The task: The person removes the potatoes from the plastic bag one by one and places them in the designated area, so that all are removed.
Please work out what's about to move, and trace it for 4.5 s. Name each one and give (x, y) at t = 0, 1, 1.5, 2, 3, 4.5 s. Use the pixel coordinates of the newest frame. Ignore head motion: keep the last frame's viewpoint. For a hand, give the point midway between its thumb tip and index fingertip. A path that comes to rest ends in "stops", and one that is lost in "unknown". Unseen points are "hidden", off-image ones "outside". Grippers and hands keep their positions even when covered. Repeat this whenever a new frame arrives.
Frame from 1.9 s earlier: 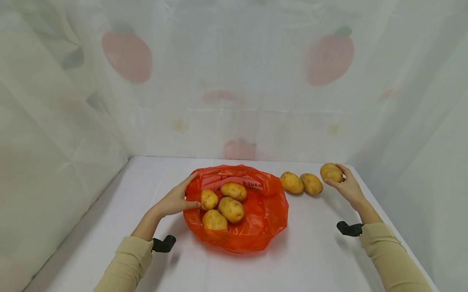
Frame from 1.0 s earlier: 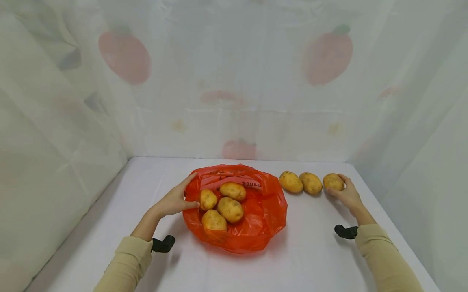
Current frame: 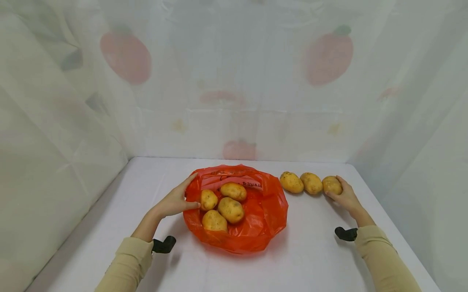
right hand: (329, 185) (331, 185) (339, 180) (336, 177) (310, 174) (256, 199)

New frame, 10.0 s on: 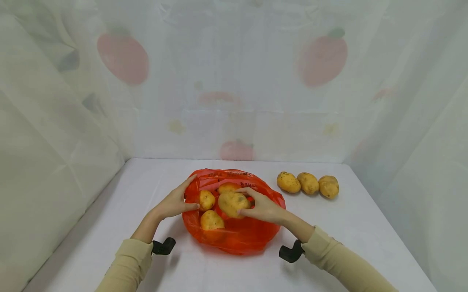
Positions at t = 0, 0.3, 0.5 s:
yellow potato: (234, 204) (241, 197) (243, 196)
right hand: (231, 202) (238, 196) (241, 195)

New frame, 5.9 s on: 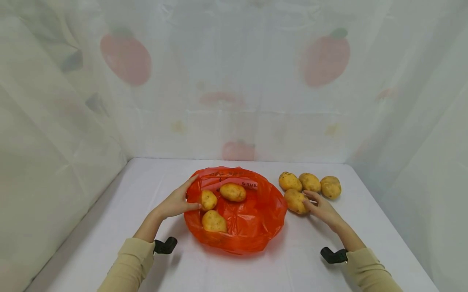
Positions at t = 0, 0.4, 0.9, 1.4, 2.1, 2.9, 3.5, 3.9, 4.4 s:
right hand: (299, 197) (300, 196) (300, 195) (297, 188) (284, 185) (265, 192) (239, 201) (234, 202) (232, 198)

